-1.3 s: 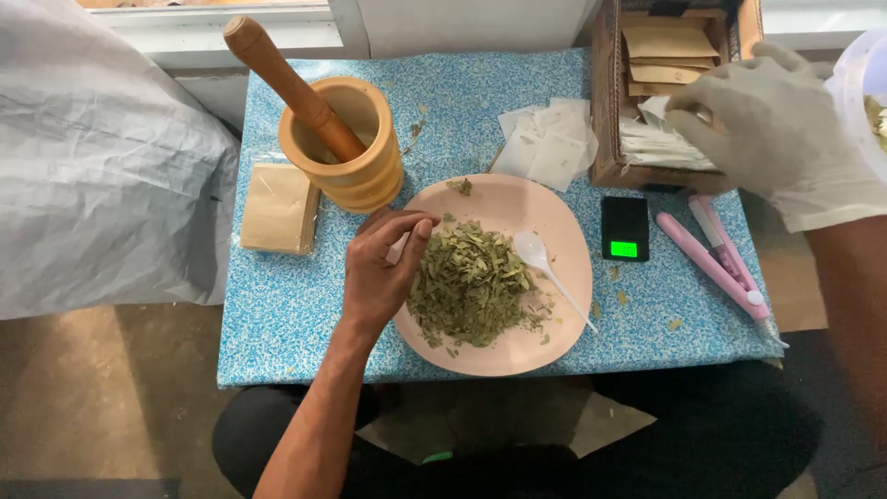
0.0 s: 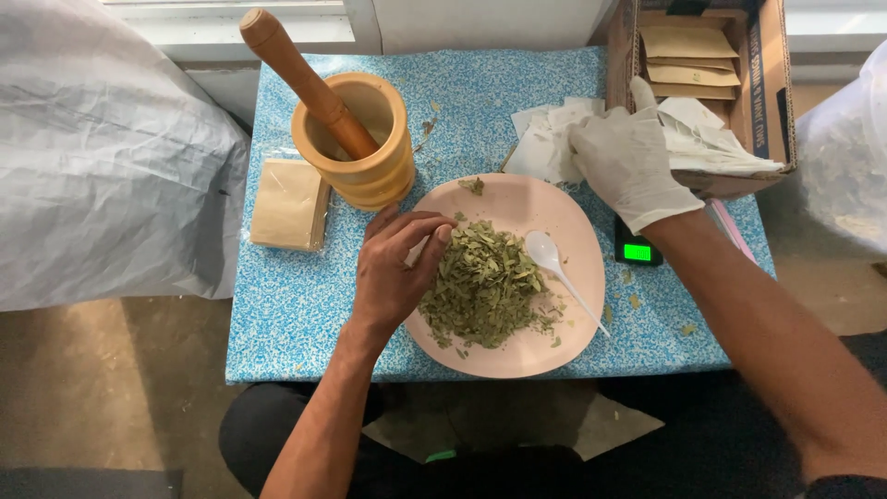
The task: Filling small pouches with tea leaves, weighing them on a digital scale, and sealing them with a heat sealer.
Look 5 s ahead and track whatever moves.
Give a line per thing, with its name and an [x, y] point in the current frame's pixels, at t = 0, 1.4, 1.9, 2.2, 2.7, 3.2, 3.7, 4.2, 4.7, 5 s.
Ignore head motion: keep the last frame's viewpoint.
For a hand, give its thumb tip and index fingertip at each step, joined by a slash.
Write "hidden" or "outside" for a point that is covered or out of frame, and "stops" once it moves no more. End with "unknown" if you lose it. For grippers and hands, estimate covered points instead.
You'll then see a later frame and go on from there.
white drawstring tea pouch: [557, 146] [498, 230] [503, 250] [479, 228] [481, 233] [462, 215] [479, 214] [489, 240] stops
left hand: [449, 232]/[453, 226] [470, 240]/[473, 248] [496, 266]/[502, 230] [464, 246]/[473, 236] [473, 245]/[456, 185] [460, 232]/[447, 182] [463, 237]/[433, 174] [479, 249]/[481, 218] [465, 236]/[468, 211] [461, 236]/[466, 212]
right hand: [597, 138]/[600, 156] [515, 239]/[515, 235] [509, 245]/[533, 256] [533, 207]/[523, 212] [501, 240]/[492, 233] [514, 233]/[508, 209] [512, 239]/[496, 219] [519, 244]/[505, 208] [517, 246]/[512, 208] [504, 246]/[500, 217]

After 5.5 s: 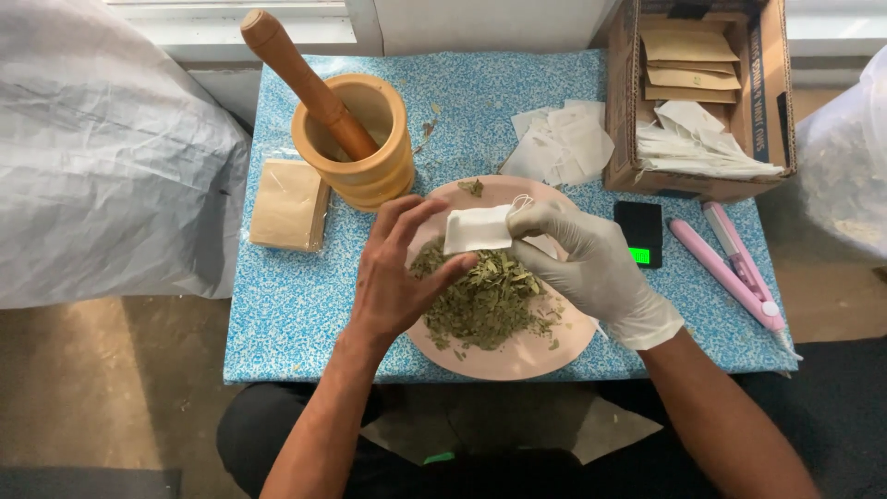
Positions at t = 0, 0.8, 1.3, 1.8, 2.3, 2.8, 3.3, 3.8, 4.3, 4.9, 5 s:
white drawstring tea pouch: [478, 229] [470, 262] [469, 257] [453, 247] [452, 248] [449, 246] [449, 246] [449, 247] [452, 251] [463, 261] [467, 263]
white plastic spoon: [556, 256] [556, 256] [556, 256] [556, 269] [571, 251] [536, 355] [523, 349] [535, 314] [549, 304] [567, 279] [575, 270]
left hand: [474, 259]/[439, 199] [486, 279]/[485, 226] [476, 271]/[478, 220] [462, 260]/[463, 210] [461, 263]/[461, 216] [463, 259]/[458, 208] [463, 259]/[460, 206] [464, 261]/[463, 209] [466, 264]/[465, 213] [478, 277]/[479, 226] [478, 279]/[481, 235]
right hand: [512, 242]/[504, 232] [496, 247]/[479, 243] [518, 237]/[519, 232] [556, 287]/[576, 270] [592, 262]/[585, 252] [554, 347]/[555, 342] [534, 341]/[541, 345] [551, 321]/[547, 313] [555, 309]/[554, 298] [585, 283]/[576, 277] [584, 280]/[571, 264]

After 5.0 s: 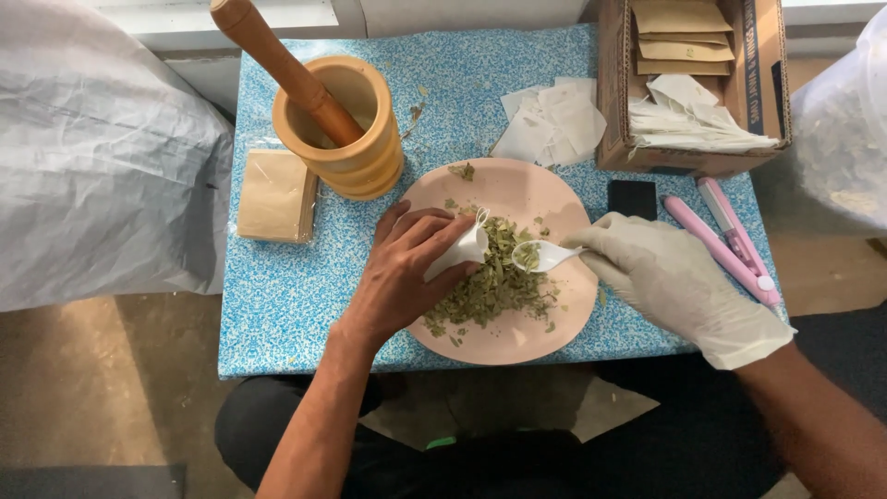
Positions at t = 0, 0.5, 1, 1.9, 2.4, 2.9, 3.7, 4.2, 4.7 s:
white drawstring tea pouch: [460, 249] [471, 259] [475, 262] [476, 261] [468, 256] [460, 251] [439, 230] [440, 232] [441, 237]
white plastic spoon: [568, 252] [556, 243] [547, 242] [516, 240] [499, 237] [522, 230] [520, 335] [509, 305] [542, 284]
left hand: [472, 265]/[473, 220] [480, 276]/[486, 230] [485, 279]/[490, 231] [483, 278]/[488, 222] [476, 275]/[478, 217] [476, 268]/[469, 213] [458, 249]/[439, 183] [458, 252]/[440, 184] [463, 256]/[447, 188]
right hand: [579, 262]/[565, 247] [574, 249]/[555, 230] [561, 252]/[542, 229] [601, 225]/[570, 256] [581, 217]/[560, 258] [617, 228]/[577, 235] [531, 334]/[535, 329] [517, 309]/[523, 300] [560, 289]/[559, 277]

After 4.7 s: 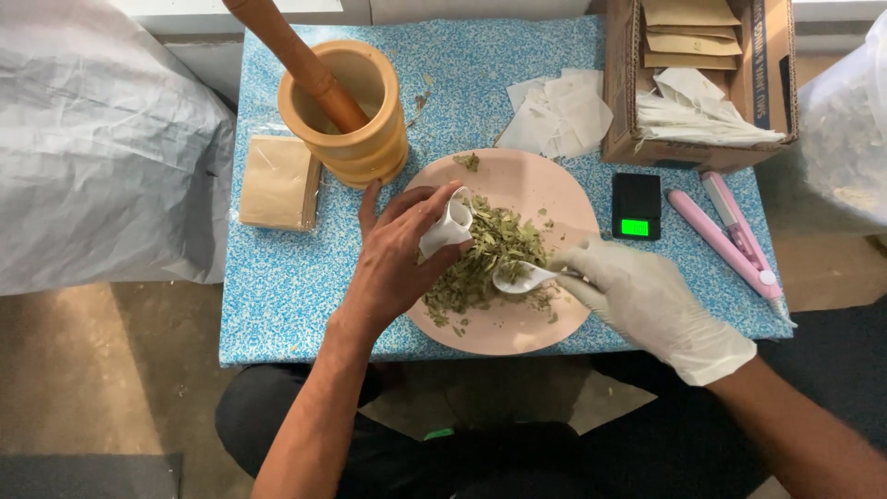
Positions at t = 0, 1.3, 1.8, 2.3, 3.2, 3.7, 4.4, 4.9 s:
white drawstring tea pouch: [446, 227] [477, 222] [469, 186] [460, 173] [458, 183] [464, 185] [468, 191] [469, 195]
white plastic spoon: [546, 276] [520, 199] [587, 164] [563, 221] [551, 198] [548, 197] [579, 211] [587, 202]
left hand: [467, 247]/[453, 178] [483, 245]/[487, 183] [492, 191]/[484, 141] [493, 176]/[475, 119] [490, 190]/[468, 131] [495, 196]/[480, 147] [501, 203]/[481, 159] [500, 210]/[482, 162]
right hand: [564, 281]/[563, 270] [605, 173]/[582, 211] [595, 172]/[604, 155] [581, 212]/[581, 224] [559, 200]/[554, 153] [549, 187]/[536, 183] [586, 190]/[577, 199] [600, 175]/[590, 191]

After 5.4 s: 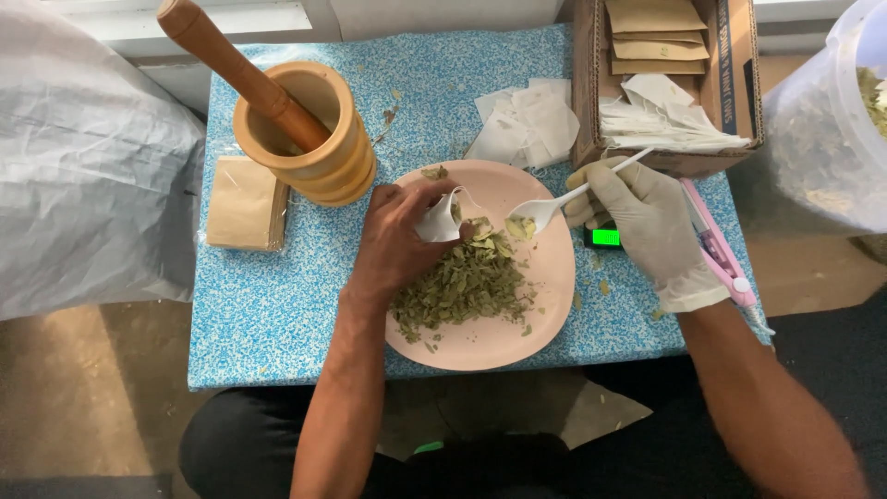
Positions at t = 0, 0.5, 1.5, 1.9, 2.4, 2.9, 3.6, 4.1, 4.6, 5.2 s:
white drawstring tea pouch: [441, 219] [451, 227] [455, 216] [442, 201] [427, 196] [435, 196] [476, 203] [479, 204] [537, 187] [622, 181]
white plastic spoon: [568, 197] [532, 188] [505, 203] [527, 183] [499, 238] [505, 250] stops
left hand: [467, 239]/[455, 182] [472, 246]/[476, 192] [476, 231]/[468, 161] [461, 223]/[448, 151] [453, 208]/[421, 140] [458, 213]/[428, 143] [460, 219]/[446, 157] [460, 209]/[462, 197] [458, 207]/[460, 184] [409, 184]/[417, 169]
right hand: [586, 166]/[574, 182] [551, 161]/[536, 174] [508, 200]/[494, 189] [541, 192]/[530, 173] [524, 263]/[508, 237] [524, 257]/[516, 234] [515, 200]/[510, 192] [515, 198]/[509, 189] [565, 188]/[569, 171] [655, 181]/[656, 179]

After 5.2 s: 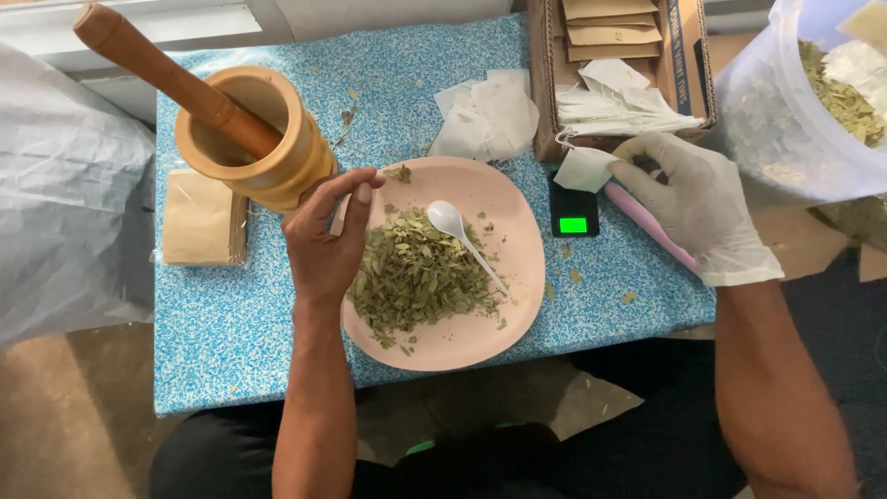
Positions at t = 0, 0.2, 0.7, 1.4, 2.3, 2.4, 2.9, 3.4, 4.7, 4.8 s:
white drawstring tea pouch: [583, 169] [581, 171] [581, 172] [579, 172] [483, 203] [469, 202] [454, 199] [445, 205] [402, 230] [404, 229]
white plastic spoon: [466, 243] [466, 243] [466, 243] [466, 243] [466, 243] [466, 243] [466, 243] hidden [536, 225] [539, 236]
left hand: [366, 187]/[373, 172] [366, 188]/[373, 174] [364, 189]/[372, 176] [366, 188]/[374, 177] [470, 246]/[448, 169] [462, 236]/[448, 171] [446, 225]/[425, 157] [459, 227]/[445, 185] [405, 244]/[396, 210] [405, 245]/[398, 209]
right hand: [615, 168]/[616, 165] [613, 169]/[614, 169] [611, 173]/[611, 166] [612, 172]/[610, 168] [514, 197]/[515, 185] [499, 202]/[500, 193] [468, 232]/[469, 224] [448, 238]/[447, 228] [571, 216]/[558, 218] [585, 221]/[560, 226]

